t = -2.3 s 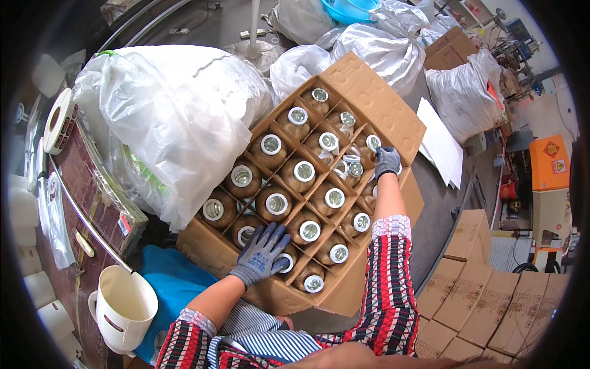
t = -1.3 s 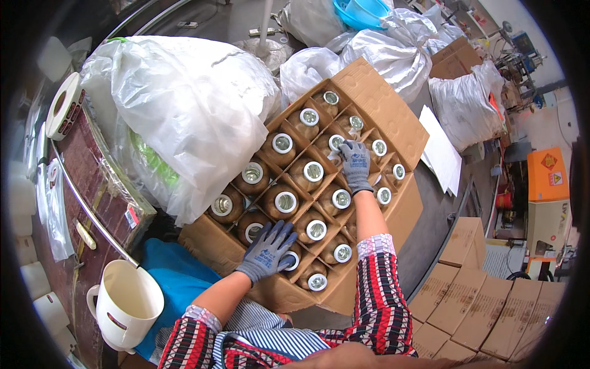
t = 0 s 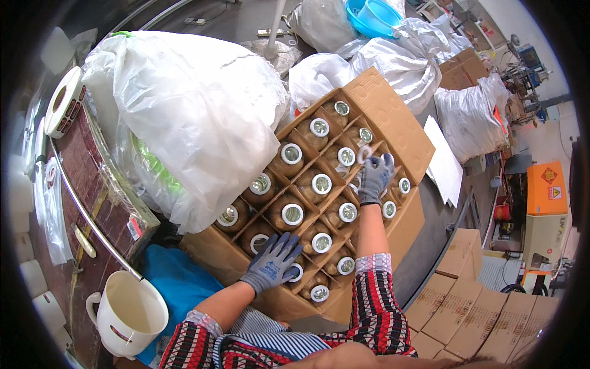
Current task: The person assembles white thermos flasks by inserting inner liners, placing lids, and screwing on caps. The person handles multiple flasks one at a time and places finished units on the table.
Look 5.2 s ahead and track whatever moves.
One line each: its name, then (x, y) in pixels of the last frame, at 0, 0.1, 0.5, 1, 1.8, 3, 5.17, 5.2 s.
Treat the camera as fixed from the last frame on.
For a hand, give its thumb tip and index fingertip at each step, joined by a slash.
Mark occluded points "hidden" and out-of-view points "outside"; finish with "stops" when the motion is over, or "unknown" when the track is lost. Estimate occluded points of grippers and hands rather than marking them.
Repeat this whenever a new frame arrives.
white sealing ring: (365, 153) (368, 134) (342, 104) stops
white sealing ring: hidden hidden hidden hidden hidden (383, 127) (363, 133) (363, 133)
right hand: (366, 160)/(370, 160) (364, 137)/(369, 141) (339, 113)/(345, 107) (343, 111)/(344, 107) (347, 126)/(349, 112) (384, 132)/(388, 129) (361, 171)/(370, 165) (360, 169)/(369, 163)

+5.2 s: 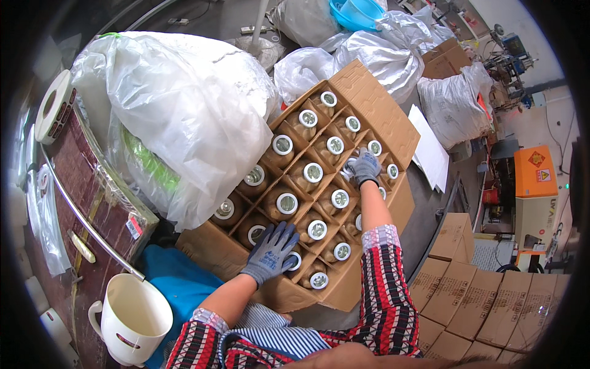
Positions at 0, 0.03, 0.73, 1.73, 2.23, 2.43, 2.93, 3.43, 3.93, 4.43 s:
bunch of white sealing rings: (348, 171) (348, 170) (348, 204) (266, 260) (242, 270) (229, 282) (235, 275) (245, 282) (110, 287) (77, 140)
white sealing ring: hidden hidden (350, 172) (348, 176) (378, 180) (376, 172) (358, 170) (361, 171) hidden hidden
right hand: (352, 161)/(361, 154) (351, 159)/(360, 153) (345, 205)/(351, 193) (349, 177)/(355, 171) (378, 176)/(383, 183) (372, 172)/(376, 176) (352, 178)/(357, 172) (357, 182)/(369, 168) (120, 290)/(97, 259) (74, 133)/(86, 115)

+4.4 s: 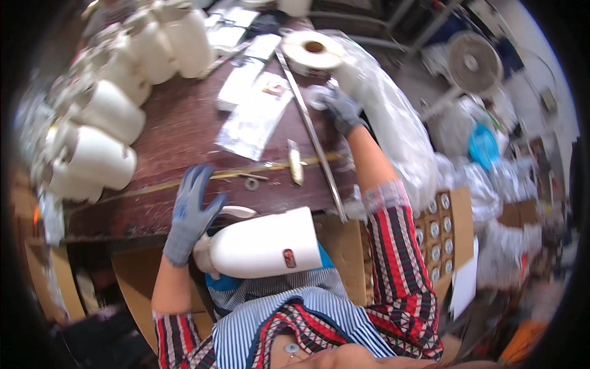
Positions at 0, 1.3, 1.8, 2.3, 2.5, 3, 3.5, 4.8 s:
white thermos flask: (263, 244) (263, 244) (263, 244) (255, 229) (250, 239) (269, 269) (281, 273) (216, 269)
silvered glass liner: hidden (416, 256) (332, 233) (358, 224) (352, 231) (339, 250) hidden (213, 264)
left hand: (223, 199)/(210, 169) (399, 278)/(410, 223) (329, 289)/(301, 209) (213, 208)/(195, 179) (199, 237)/(193, 222) (222, 257)/(216, 234) (253, 258)/(251, 232) (218, 246)/(218, 235)
right hand: (321, 91)/(328, 87) (423, 273)/(445, 232) (436, 260)/(423, 209) (357, 257)/(359, 231) (378, 251)/(370, 238) (343, 262)/(338, 234) (326, 267)/(321, 244) (301, 303)/(288, 286)

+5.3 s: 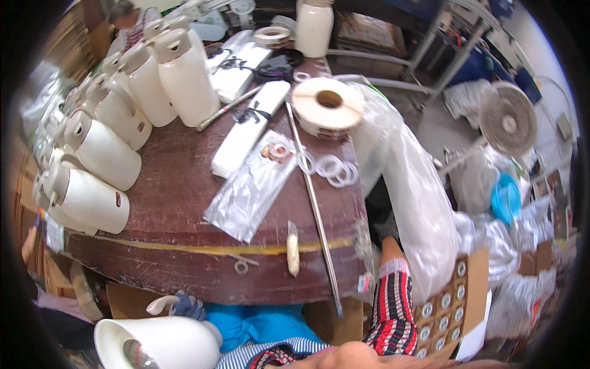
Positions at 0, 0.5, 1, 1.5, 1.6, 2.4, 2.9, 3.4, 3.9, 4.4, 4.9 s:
white thermos flask: (159, 344) (174, 349) (159, 348) (175, 357) (184, 362) (247, 344) (264, 348) (250, 357) (216, 325) (215, 325) (186, 351)
silvered glass liner: (140, 354) (167, 356) (165, 359) (164, 361) (177, 366) (251, 344) (270, 348) (267, 356) (231, 321) hidden hidden
black round base cap: hidden hidden hidden (383, 262) (294, 303) (228, 306) (242, 293) (240, 276) (248, 252) (201, 363) (271, 347)
left hand: (195, 300)/(194, 290) (202, 302)/(203, 292) (207, 297)/(209, 289) (208, 307)/(210, 299) (211, 308)/(214, 301) (222, 293)/(227, 290) (237, 289)/(242, 288) (203, 319)/(210, 300) (169, 307)/(175, 303) (172, 295)/(176, 293) (152, 325)/(149, 318)
right hand: (375, 223)/(385, 216) (388, 230)/(400, 214) (374, 236)/(392, 218) (399, 271)/(407, 246) (323, 294)/(319, 263) (231, 323)/(225, 305) (243, 306)/(245, 293) (259, 289)/(252, 277) (240, 274)/(243, 235) outside/(190, 353) (279, 364)/(274, 309)

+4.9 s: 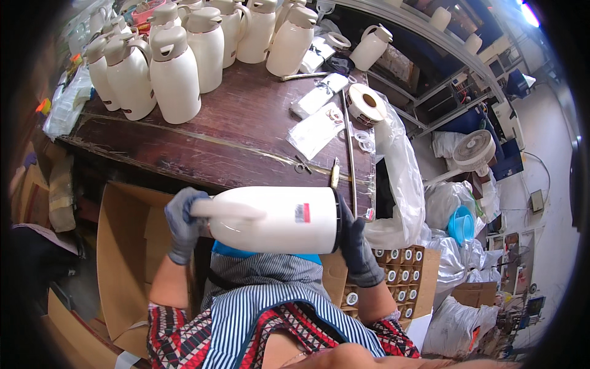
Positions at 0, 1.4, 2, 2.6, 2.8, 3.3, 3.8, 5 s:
white thermos flask: (272, 220) (315, 250) (309, 250) (295, 239) (285, 230) (255, 201) (259, 208) (240, 212)
black round base cap: (336, 220) (363, 261) (355, 261) (344, 247) (327, 228) (289, 185) (300, 199) hidden
small metal key tool: (301, 166) (301, 166) (301, 166) (301, 166) (301, 166) (301, 165) (309, 187) hidden
left hand: (213, 208)/(206, 203) (264, 237)/(261, 224) (263, 238)/(260, 229) (243, 221)/(237, 214) (234, 204)/(228, 201) (198, 203)/(196, 204) (212, 190)/(210, 195) (213, 232)/(212, 228)
right hand: (355, 218)/(335, 197) (337, 256)/(364, 230) (351, 243)/(343, 224) (351, 230)/(342, 212) (334, 261)/(326, 211) (301, 171)/(310, 167) (317, 195)/(311, 183) (278, 230)/(267, 215)

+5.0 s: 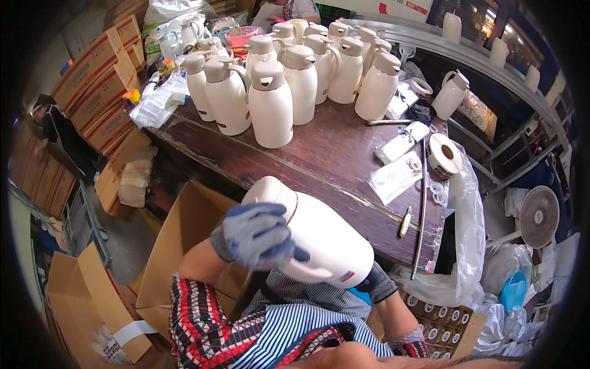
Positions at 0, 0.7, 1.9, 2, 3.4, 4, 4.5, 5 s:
white thermos flask: (313, 238) (312, 261) (318, 251) (315, 245) (244, 135) stops
white thermos flask: (271, 107) (271, 107) (271, 107) (271, 107) (281, 122) (313, 237) (346, 253) (346, 253)
silvered glass liner: hidden hidden hidden hidden hidden (378, 345) (436, 350) (408, 311)
black round base cap: hidden (349, 277) (372, 269) (371, 264) hidden hidden hidden hidden
small metal key tool: hidden (375, 275) hidden hidden hidden (412, 192) stops
left hand: (287, 246)/(287, 242) (276, 206)/(274, 203) (269, 215)/(270, 205) (264, 206)/(264, 194) (283, 80)/(264, 61) (290, 215)/(291, 192) (407, 366)/(447, 324) (389, 337)/(417, 292)
right hand: (343, 263)/(336, 248) (371, 287)/(378, 270) (376, 282)/(378, 269) (375, 275)/(377, 264) (388, 298)/(399, 286) (369, 347)/(385, 339) (439, 363)/(469, 338) (396, 337)/(406, 325)

